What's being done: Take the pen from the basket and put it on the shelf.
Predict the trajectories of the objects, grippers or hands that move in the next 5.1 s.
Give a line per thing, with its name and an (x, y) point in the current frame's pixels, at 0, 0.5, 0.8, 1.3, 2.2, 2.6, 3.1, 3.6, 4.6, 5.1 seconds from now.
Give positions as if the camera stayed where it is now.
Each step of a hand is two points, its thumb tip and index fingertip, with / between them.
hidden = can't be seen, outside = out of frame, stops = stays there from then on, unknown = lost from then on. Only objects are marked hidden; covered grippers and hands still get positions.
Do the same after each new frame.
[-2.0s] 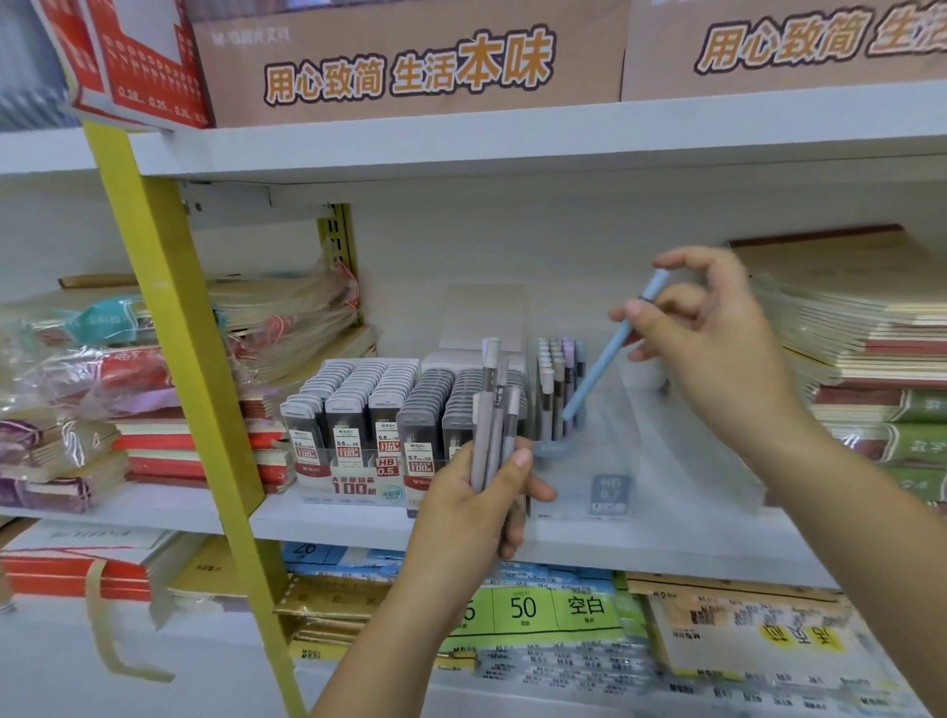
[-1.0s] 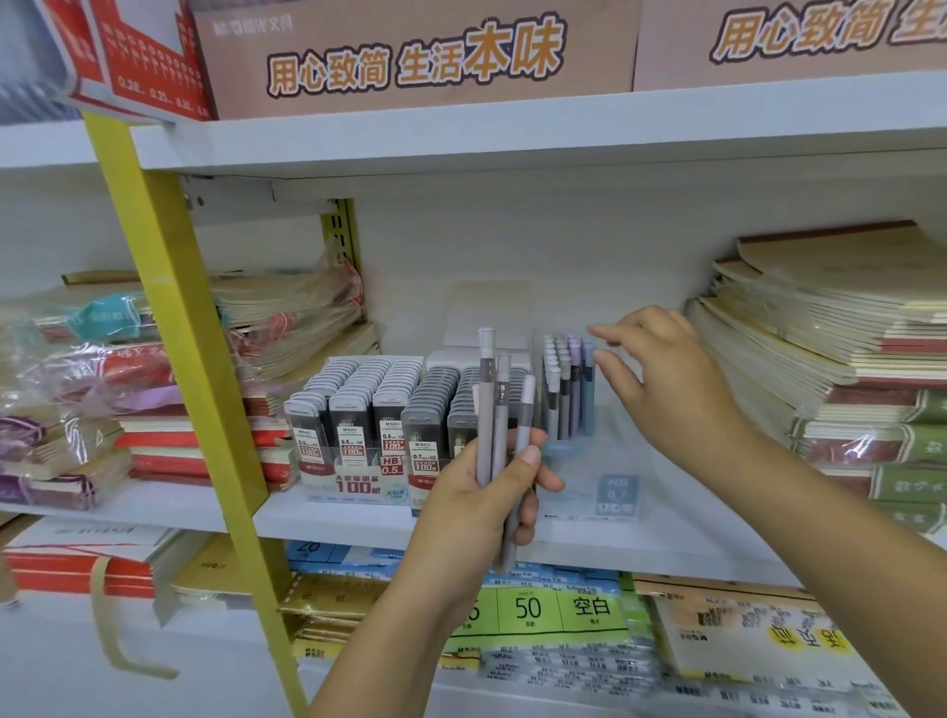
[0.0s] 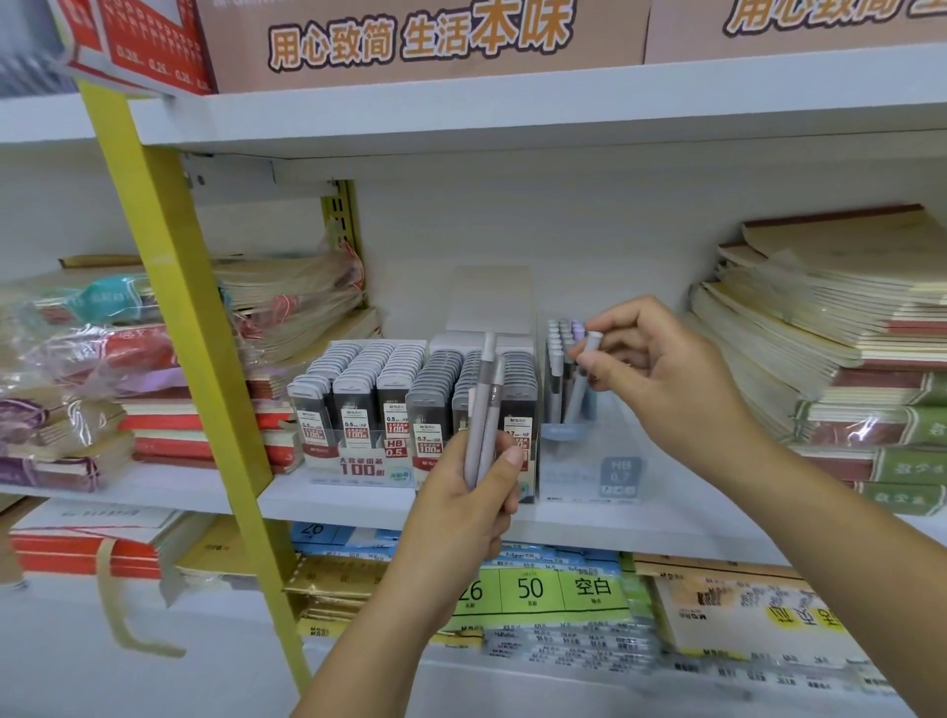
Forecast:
purple pen: hidden (497, 402) (534, 403) (644, 332) (587, 376) (581, 375) hidden hidden hidden hidden
grey pen: hidden (490, 443) (521, 437) (539, 416) (523, 414) (546, 404) (585, 392) (601, 372) hidden hidden
grey pen: (479, 407) (478, 409) (505, 399) (516, 396) (517, 393) (534, 392) (539, 391) (522, 406) (562, 401) (596, 375)
pale pink pen: hidden hidden hidden hidden (495, 427) (505, 429) (516, 428) (493, 436) (512, 441) (500, 441)
left hand: (510, 446)/(519, 448) (519, 445)/(528, 451) (553, 447)/(564, 441) (545, 429)/(558, 451) (528, 425)/(537, 455) (543, 431)/(554, 448) (553, 429)/(569, 440) (530, 426)/(536, 448) (550, 436)/(563, 453) (512, 442)/(538, 463)
right hand: (577, 354)/(583, 330) (557, 377)/(558, 364) (549, 369)/(543, 338) (673, 295)/(707, 260) (589, 349)/(594, 339) (604, 327)/(583, 327) (600, 345)/(613, 324) (604, 343)/(618, 318) (566, 368)/(560, 333) (597, 348)/(614, 319)

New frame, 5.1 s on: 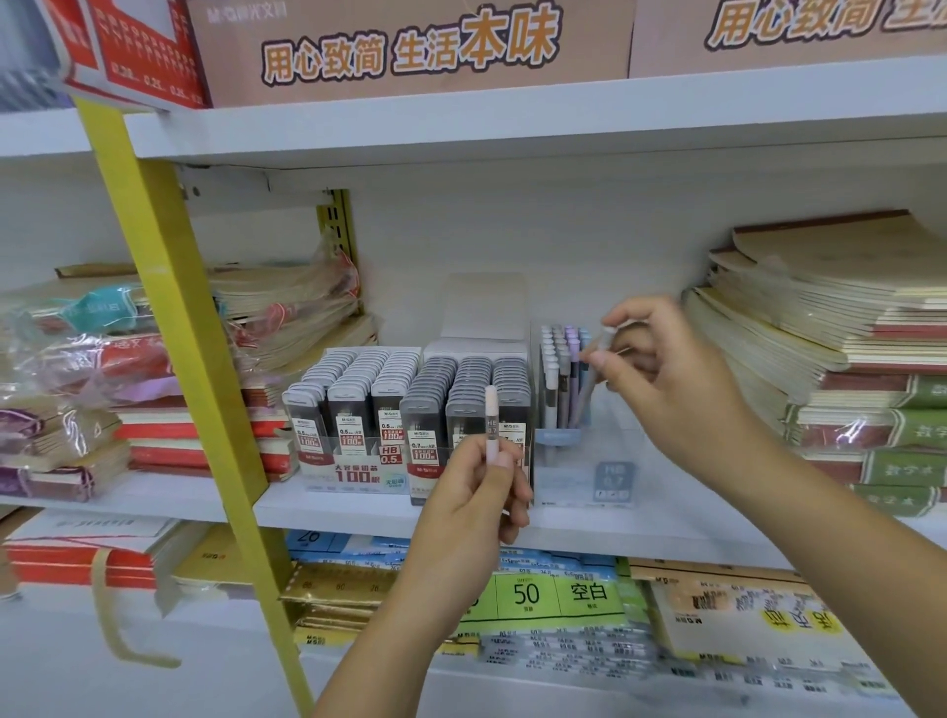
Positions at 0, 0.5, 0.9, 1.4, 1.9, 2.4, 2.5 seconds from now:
grey pen: (587, 380) (572, 392) hidden hidden hidden hidden hidden
pale pink pen: (493, 447) (495, 448) (527, 434) (635, 324) (598, 356) (600, 365) (595, 367)
left hand: (505, 447)/(531, 468) (509, 450)/(530, 451) (536, 440)/(559, 436) (559, 422)/(543, 358) (549, 443)/(531, 387) (556, 437)/(538, 376) (557, 429)/(542, 356)
right hand: (588, 354)/(604, 325) (565, 378)/(570, 348) (566, 367)/(551, 357) (639, 284)/(645, 260) (595, 328)/(602, 310) (619, 328)/(599, 322) (638, 314)/(613, 294)

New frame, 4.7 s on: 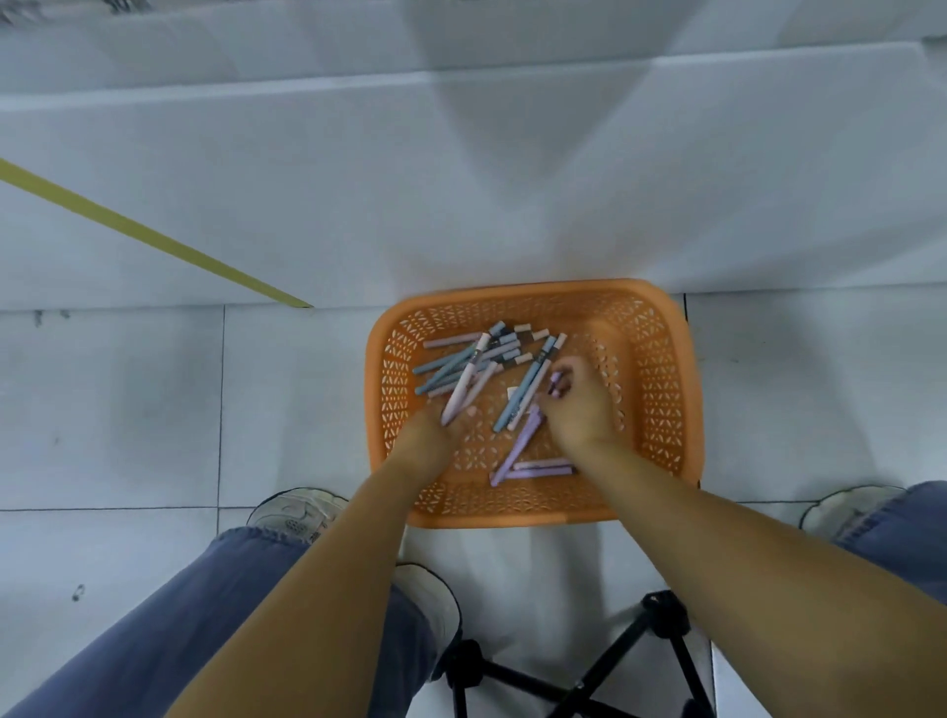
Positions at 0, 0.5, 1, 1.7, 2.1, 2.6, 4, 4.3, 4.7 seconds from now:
purple pen: hidden hidden hidden (581, 356) (816, 254) hidden hidden hidden hidden
light blue pen: (524, 385) (532, 381) (541, 371) (558, 350) (725, 176) hidden hidden hidden hidden
pale pink pen: hidden hidden hidden (518, 348) (642, 195) hidden hidden hidden hidden
left hand: (469, 406)/(460, 417) (462, 371)/(454, 352) (476, 391)/(484, 397) (542, 375)/(548, 356) (718, 314)/(721, 305) unknown
right hand: (542, 396)/(550, 378) (516, 384)/(565, 364) (546, 391)/(556, 384) (553, 351)/(551, 342) (722, 219)/(742, 141) unknown

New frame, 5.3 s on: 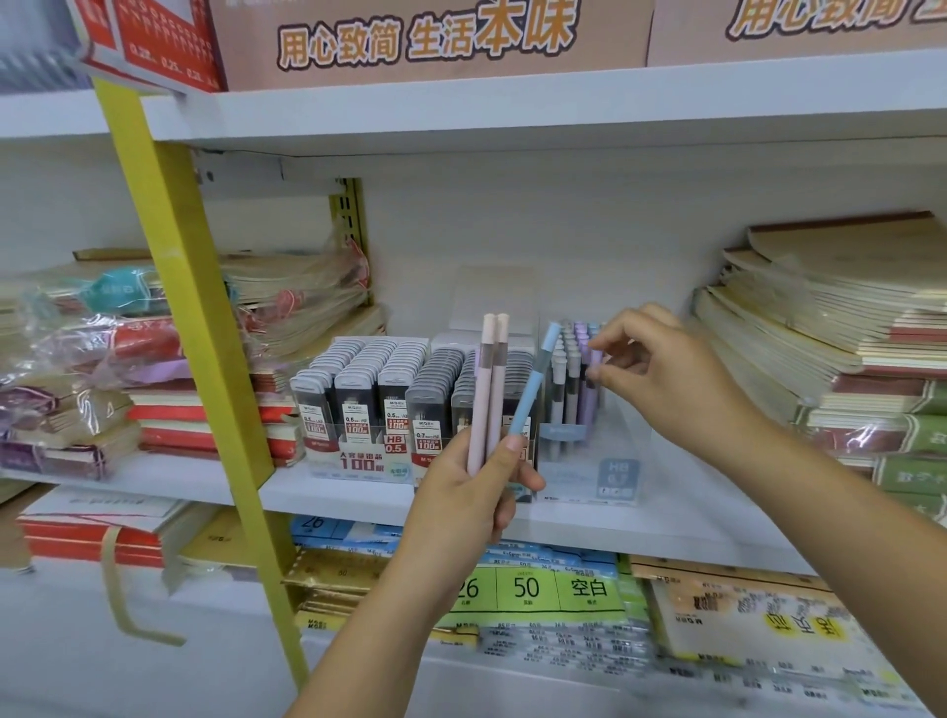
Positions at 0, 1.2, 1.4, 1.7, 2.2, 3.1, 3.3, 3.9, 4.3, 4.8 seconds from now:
light blue pen: (533, 385) (602, 371) (600, 377) (597, 375) hidden hidden hidden hidden hidden hidden
pale pink pen: (496, 388) (522, 392) (524, 390) (539, 392) (641, 344) (607, 368) (609, 370) (606, 364) hidden hidden
pale pink pen: hidden hidden (507, 412) (524, 407) (520, 411) (521, 410) (525, 408) (640, 341) (600, 458) (622, 379)
purple pen: hidden hidden hidden hidden hidden hidden hidden hidden (524, 380) (490, 376)
pale pink pen: (481, 394) (493, 398) (492, 400) (505, 398) (498, 403) (501, 402) (503, 401) (523, 400) (514, 345) (471, 354)
left hand: (513, 430)/(522, 438) (520, 430)/(540, 451) (520, 431)/(540, 451) (534, 431)/(564, 443) (528, 436)/(553, 434) (525, 438)/(552, 434) (531, 437)/(556, 430) (541, 435)/(572, 435) (556, 386)/(573, 400) (523, 390)/(538, 399)
right hand: (589, 369)/(592, 355) (598, 347)/(609, 326) (596, 352)/(607, 335) (607, 333)/(596, 321) (652, 303)/(657, 277) (607, 338)/(608, 324) (618, 333)/(612, 324) (669, 287)/(672, 264) (566, 399)/(540, 354) (675, 380)/(658, 365)

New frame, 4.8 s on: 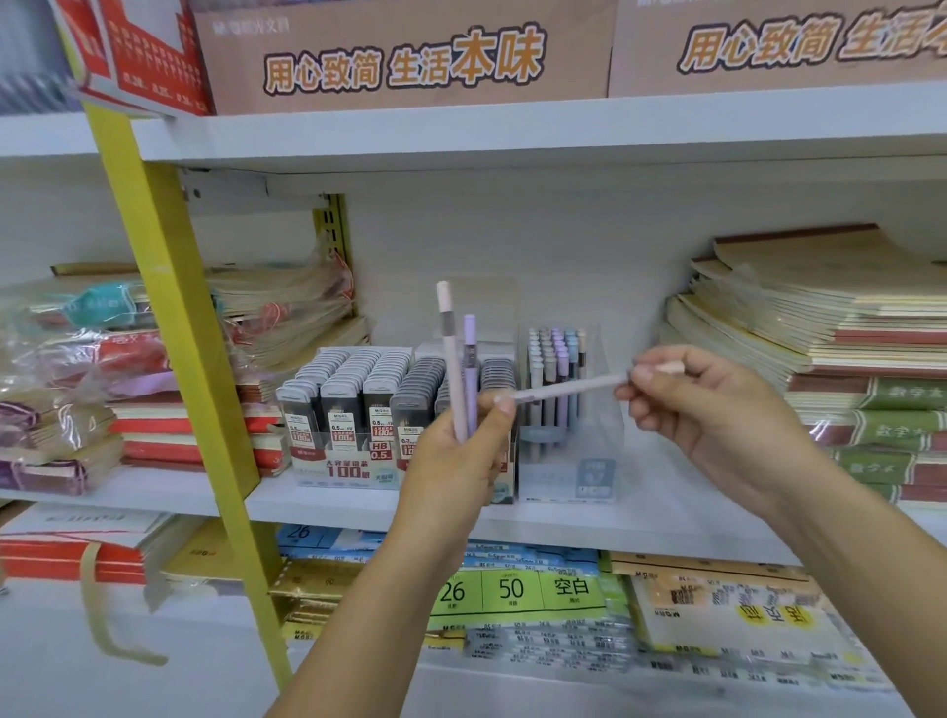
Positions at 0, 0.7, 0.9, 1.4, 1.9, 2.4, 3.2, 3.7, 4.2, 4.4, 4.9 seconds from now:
purple pen: (471, 382) (500, 395) (499, 402) (511, 402) (565, 400) (590, 384) (565, 399) stops
pale pink pen: (453, 361) (491, 381) (489, 384) (501, 390) (523, 397) (496, 415) (517, 411) (625, 344) (593, 378) stops
left hand: (502, 394)/(517, 403) (510, 410)/(532, 429) (508, 414)/(531, 429) (521, 421)/(551, 427) (542, 432)/(575, 446) (507, 447)/(535, 462) (523, 444)/(547, 466) (541, 440)/(514, 374) (528, 451)/(504, 387) stops
right hand: (643, 382)/(628, 369) (591, 350)/(595, 335) (584, 353)/(594, 333) (601, 337)/(595, 326) (587, 343)/(586, 327) (593, 359)/(598, 326) (569, 357)/(564, 326) (635, 306)/(641, 281) (590, 355)/(590, 340) (589, 355)/(587, 339) (589, 366)/(582, 346)

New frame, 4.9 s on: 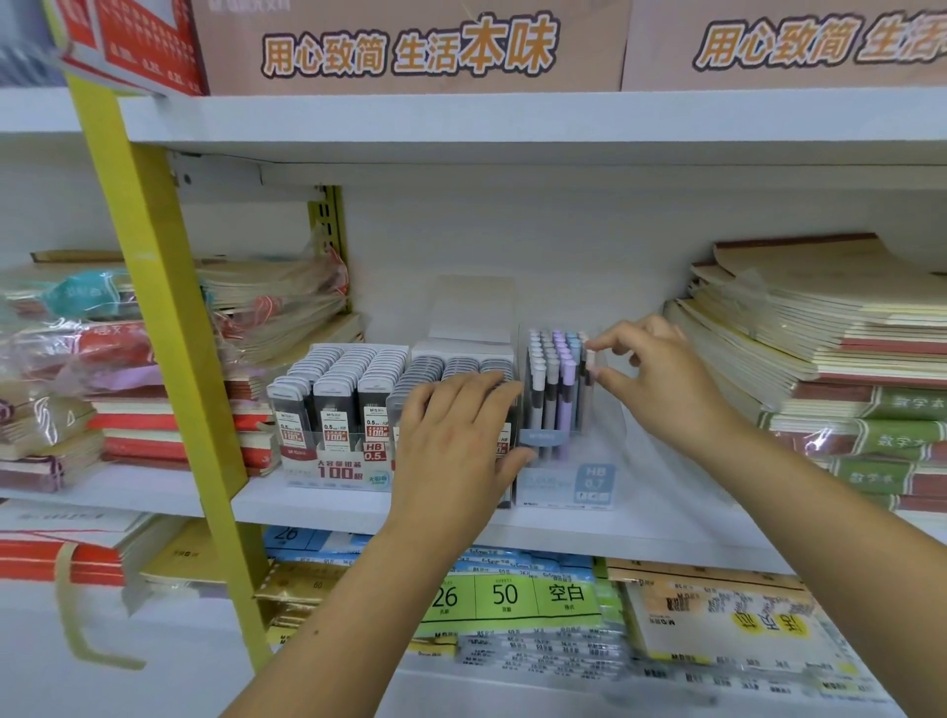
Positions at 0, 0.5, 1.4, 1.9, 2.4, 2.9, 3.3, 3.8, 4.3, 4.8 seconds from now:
pale pink pen: hidden outside outside outside outside outside outside (679, 634) (595, 397) (587, 411)
purple pen: hidden outside outside outside outside outside outside (545, 541) (515, 435) (522, 430)
bunch of blue and pink pens: hidden outside outside outside outside outside outside (508, 565) (475, 449) (482, 451)
left hand: (529, 456)/(506, 390) outside/(489, 690) outside outside outside outside outside (536, 545)/(540, 531) (509, 457)/(524, 460) (518, 454)/(528, 451)
right hand: (590, 369)/(583, 349) (624, 709)/(615, 697) outside outside outside outside outside (667, 473)/(729, 439) (597, 370)/(604, 329) (593, 378)/(591, 349)

